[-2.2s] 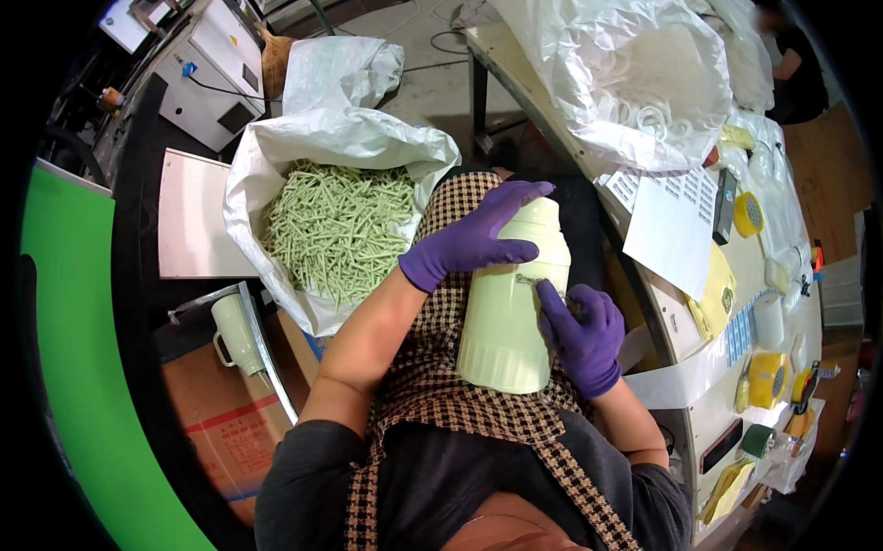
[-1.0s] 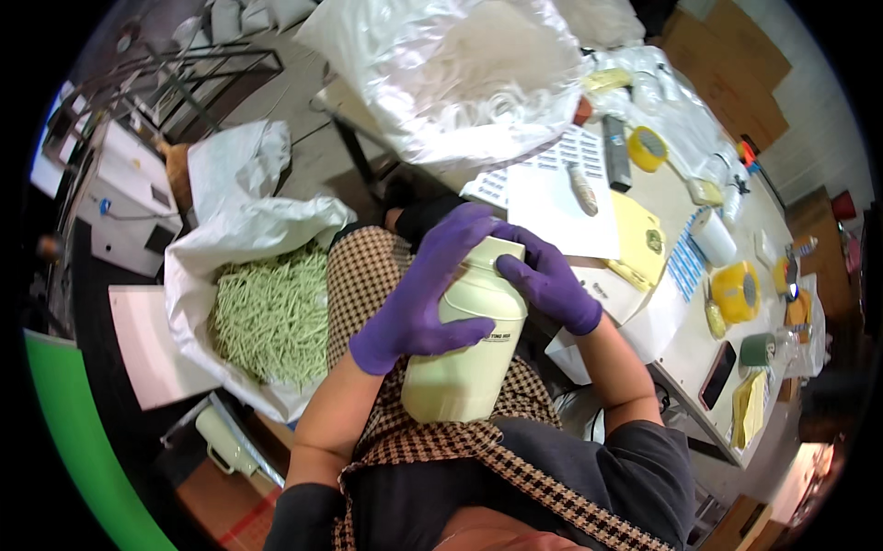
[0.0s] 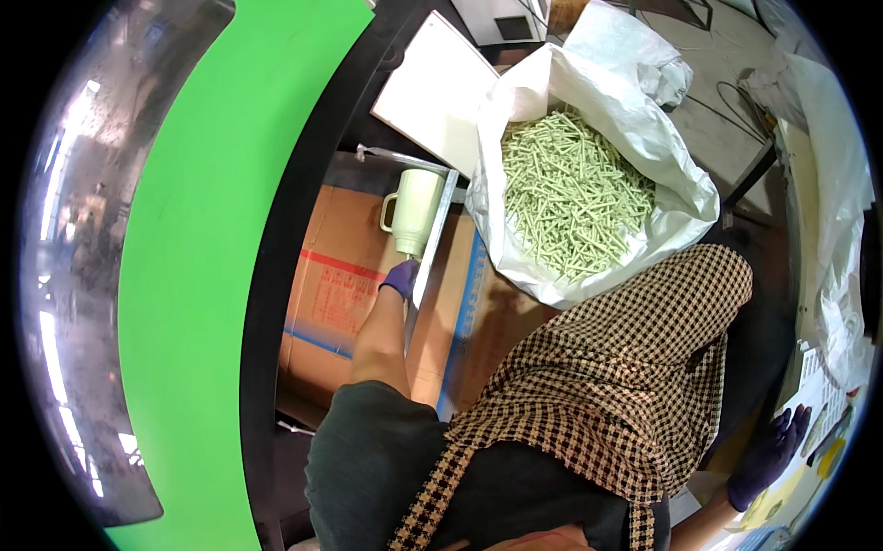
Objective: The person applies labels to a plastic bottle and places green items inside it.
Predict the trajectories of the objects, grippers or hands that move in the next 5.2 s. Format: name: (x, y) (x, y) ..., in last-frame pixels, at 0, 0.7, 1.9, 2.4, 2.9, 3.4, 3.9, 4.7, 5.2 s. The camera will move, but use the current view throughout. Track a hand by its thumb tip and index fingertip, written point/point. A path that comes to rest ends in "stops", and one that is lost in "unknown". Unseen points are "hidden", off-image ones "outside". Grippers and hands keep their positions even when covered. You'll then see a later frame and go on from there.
pale green plastic jug: (415, 211) (378, 271) (628, 289) (612, 224) (632, 290) (637, 293) (640, 281) (758, 346) (738, 360)
white plastic ring: hidden hidden hidden hidden hidden (711, 352) (658, 327) hidden hidden
thin green plastic stick: (410, 258) hidden (600, 297) hidden hidden hidden hidden hidden hidden
left hand: (415, 258)/(418, 264) (383, 243)/(371, 243) (646, 354)/(662, 302) (604, 247)/(590, 170) (619, 320)/(629, 250) (635, 338)/(645, 235) (657, 358)/(687, 290) (684, 399)/(700, 411) (642, 399)/(646, 431)
right hand: (782, 430)/(794, 415) (770, 429)/(774, 409) (615, 356)/(624, 333) (698, 358)/(718, 321) (856, 321)/(858, 332) (691, 378)/(702, 353) (646, 339)/(646, 329) (660, 430)/(675, 407) (744, 528)/(749, 531)

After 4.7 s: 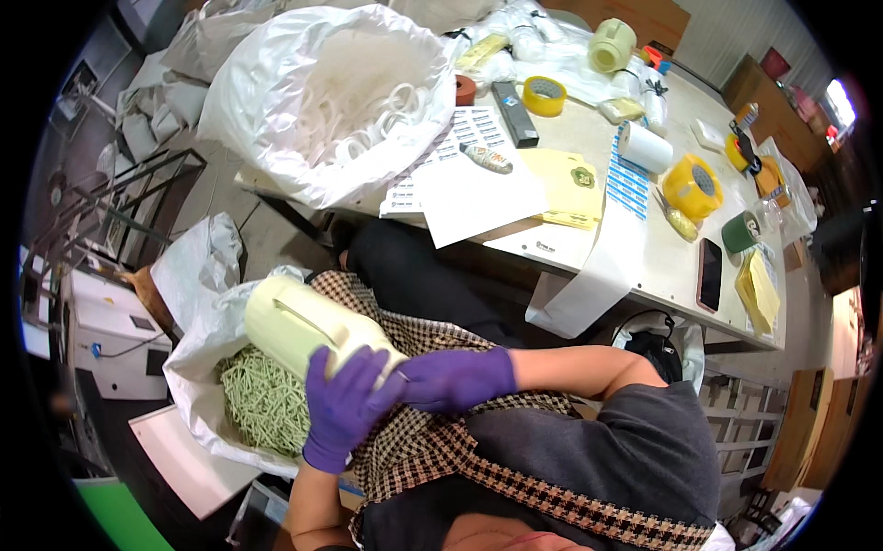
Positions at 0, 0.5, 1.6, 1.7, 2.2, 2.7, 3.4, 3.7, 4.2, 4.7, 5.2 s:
pale green plastic jug: (320, 335) (369, 320) (380, 324) (379, 324) (379, 326) (295, 358) (378, 347) (373, 334) (379, 338) (376, 339) (328, 349)
yellow sticker backing sheet: (566, 187) (566, 187) (566, 187) (566, 187) (566, 187) (566, 187) (566, 187) (566, 187) (566, 187) (589, 168) (385, 363)
blue and white barcode label: hidden hidden hidden (479, 217) (352, 276) hidden hidden hidden hidden hidden hidden
green flower-shaped sticker: (582, 176) (582, 176) (582, 176) (582, 176) (582, 176) (582, 176) (582, 176) (582, 176) (582, 176) (622, 159) (398, 337)
left hand: (387, 389)/(392, 379) (417, 400)/(446, 398) (425, 397)/(454, 393) (423, 397)/(454, 393) (426, 401)/(458, 395) (273, 385)/(261, 346) (383, 381)/(329, 330) (417, 407)/(339, 362) (364, 392)/(313, 350) (376, 397)/(337, 358) (389, 335)/(351, 261)
right hand: (422, 406)/(388, 402) (611, 201)/(617, 189) (579, 195)/(581, 191) (490, 209)/(489, 206) (350, 264)/(350, 256) (376, 231)/(368, 196) (437, 377)/(393, 354) (429, 373)/(381, 351) (582, 178)/(601, 149) (626, 167)/(638, 138) (427, 321)/(403, 271)

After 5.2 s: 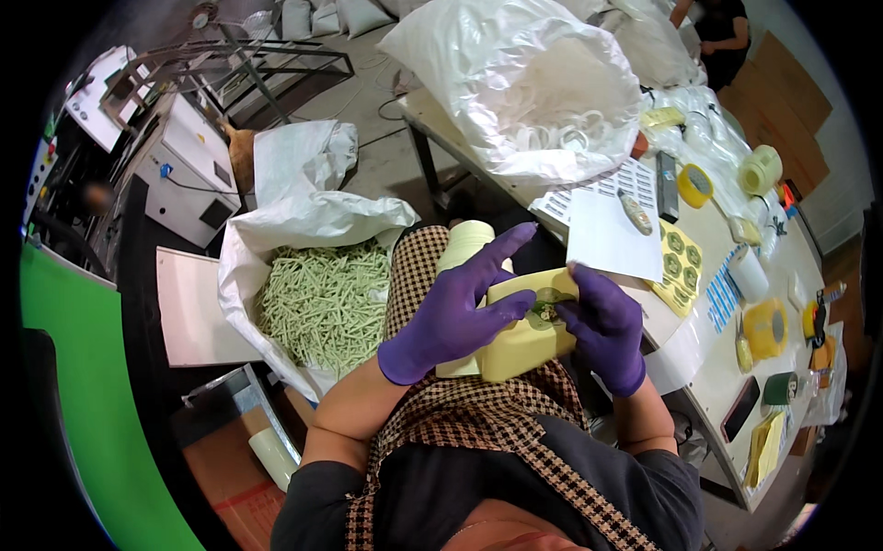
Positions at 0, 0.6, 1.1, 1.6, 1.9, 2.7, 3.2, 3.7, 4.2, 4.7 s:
pale green plastic jug: (465, 296) (465, 296) (472, 320) (444, 330) (449, 328) (506, 307) (483, 319) (479, 311) (479, 311) (478, 319)
small patterned utility knife: (635, 212) (635, 212) (635, 212) (635, 212) (635, 212) (635, 212) (635, 212) (635, 211) (618, 208) (604, 250)
yellow sticker backing sheet: (527, 324) (504, 331) (438, 275) (386, 303) (390, 303) (585, 317) hidden hidden hidden hidden
green flower-shaped sticker: (546, 309) (530, 325) (535, 315) (485, 330) (482, 323) hidden hidden hidden hidden hidden
left hand: (530, 304)/(529, 228) (485, 283)/(491, 237) (461, 235)/(460, 242) (413, 245)/(416, 248) (414, 251)/(423, 245) (488, 249)/(488, 210) (476, 229)/(458, 242) (519, 235)/(524, 202) (572, 251)/(574, 246) (474, 240)/(478, 228)
right hand: (556, 311)/(568, 261) (554, 336)/(544, 345) (542, 310)/(540, 300) (494, 322)/(489, 309) (490, 320)/(512, 266) (603, 338)/(595, 338) (620, 292)/(626, 269) (630, 210)/(624, 191) (614, 209)/(612, 198) (601, 259)/(598, 228)

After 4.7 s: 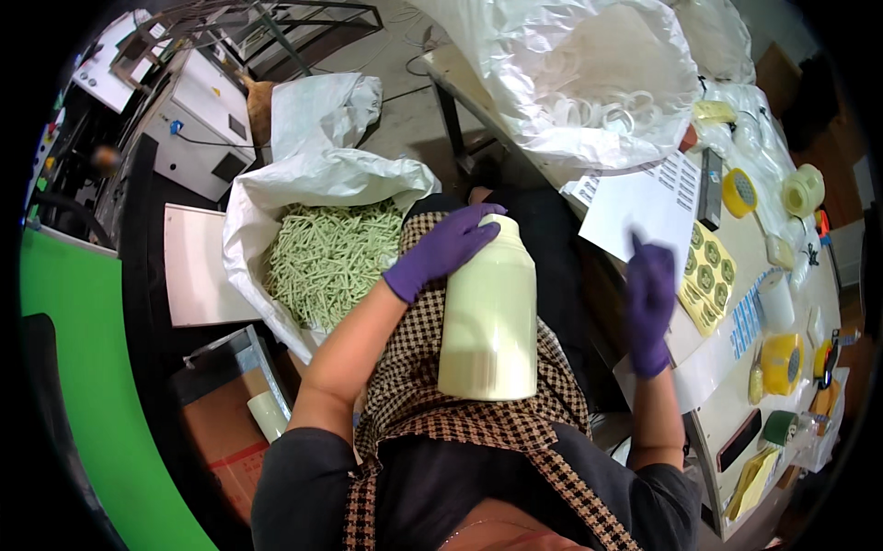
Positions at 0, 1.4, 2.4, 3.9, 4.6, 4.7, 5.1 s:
pale green plastic jug: (490, 311) (478, 329) (786, 182) (785, 209) stops
pale green plastic jug: (269, 416) (269, 416) (269, 416) (345, 321) (308, 298) (253, 329) (335, 341)
small patterned utility knife: (640, 255) (548, 332) (682, 197) stops
thin green plastic stick: hidden hidden hidden hidden (216, 357) (207, 365) (391, 330)
left hand: (496, 221)/(503, 206) (497, 304)/(505, 201) (375, 263)/(376, 228) (299, 347)/(321, 323) (255, 348)/(249, 321) (275, 355)/(231, 335) (415, 360)/(363, 318)
right hand: (635, 264)/(638, 229) (538, 335)/(509, 304) (741, 262)/(742, 240) (424, 311)/(411, 289) (431, 273)/(434, 234) (423, 304)/(425, 266) (407, 374)/(384, 350)

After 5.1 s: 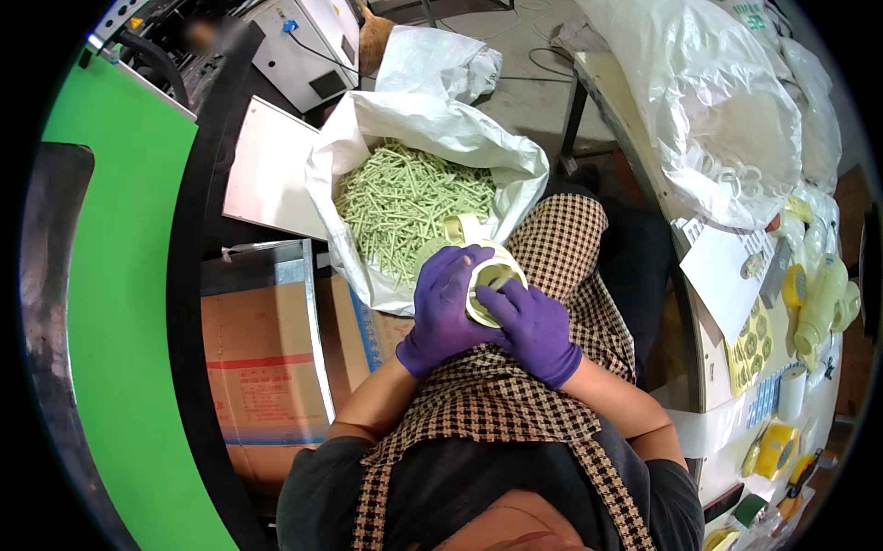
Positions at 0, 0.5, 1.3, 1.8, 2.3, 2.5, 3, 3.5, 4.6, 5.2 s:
pale green plastic jug: (466, 270) (438, 229) (458, 268) (457, 264) (474, 268) (467, 262) (568, 268) (565, 264) (574, 273) (584, 308)
white plastic ring: hidden hidden (739, 163) (488, 283) hidden hidden hidden hidden hidden hidden
left hand: (515, 317)/(490, 259) (452, 242)/(417, 195) (489, 302)/(454, 240) (505, 306)/(490, 238) (516, 298)/(496, 239) (506, 306)/(502, 241) (534, 361)/(553, 368) (535, 355)/(552, 364) (536, 358)/(560, 363) (603, 214)/(636, 206)
right hand: (490, 330)/(484, 298) (528, 294)/(519, 250) (718, 154)/(732, 161) (498, 292)/(490, 289) (499, 307)/(490, 298) (495, 321)/(486, 303) (745, 407)/(759, 403) (742, 405)/(747, 408) (639, 224)/(665, 205) (735, 313)/(742, 310)

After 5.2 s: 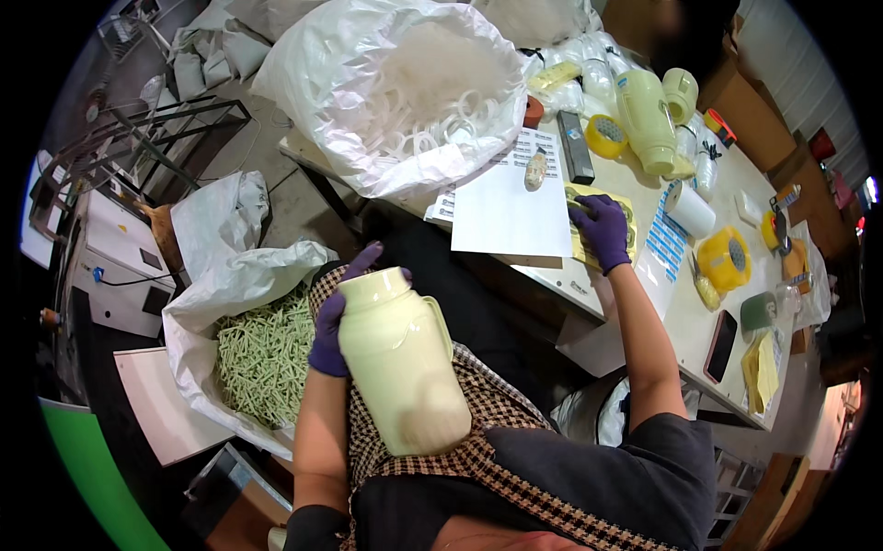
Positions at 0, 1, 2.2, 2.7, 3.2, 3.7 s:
pale green plastic jug: (402, 364) (394, 362) (405, 343) stops
small patterned utility knife: (535, 169) (535, 169) (535, 169) (564, 158) (561, 194) (603, 141)
left hand: (331, 294)/(370, 246) (312, 296)/(365, 242) (347, 274)/(329, 253) (526, 262)/(531, 211) (506, 267)/(516, 213) (487, 241)/(487, 195)
right hand: (573, 212)/(579, 202) (454, 347)/(449, 342) (537, 234)/(539, 211) (560, 164)/(558, 140) (555, 187)/(555, 184) (593, 152)/(589, 131)

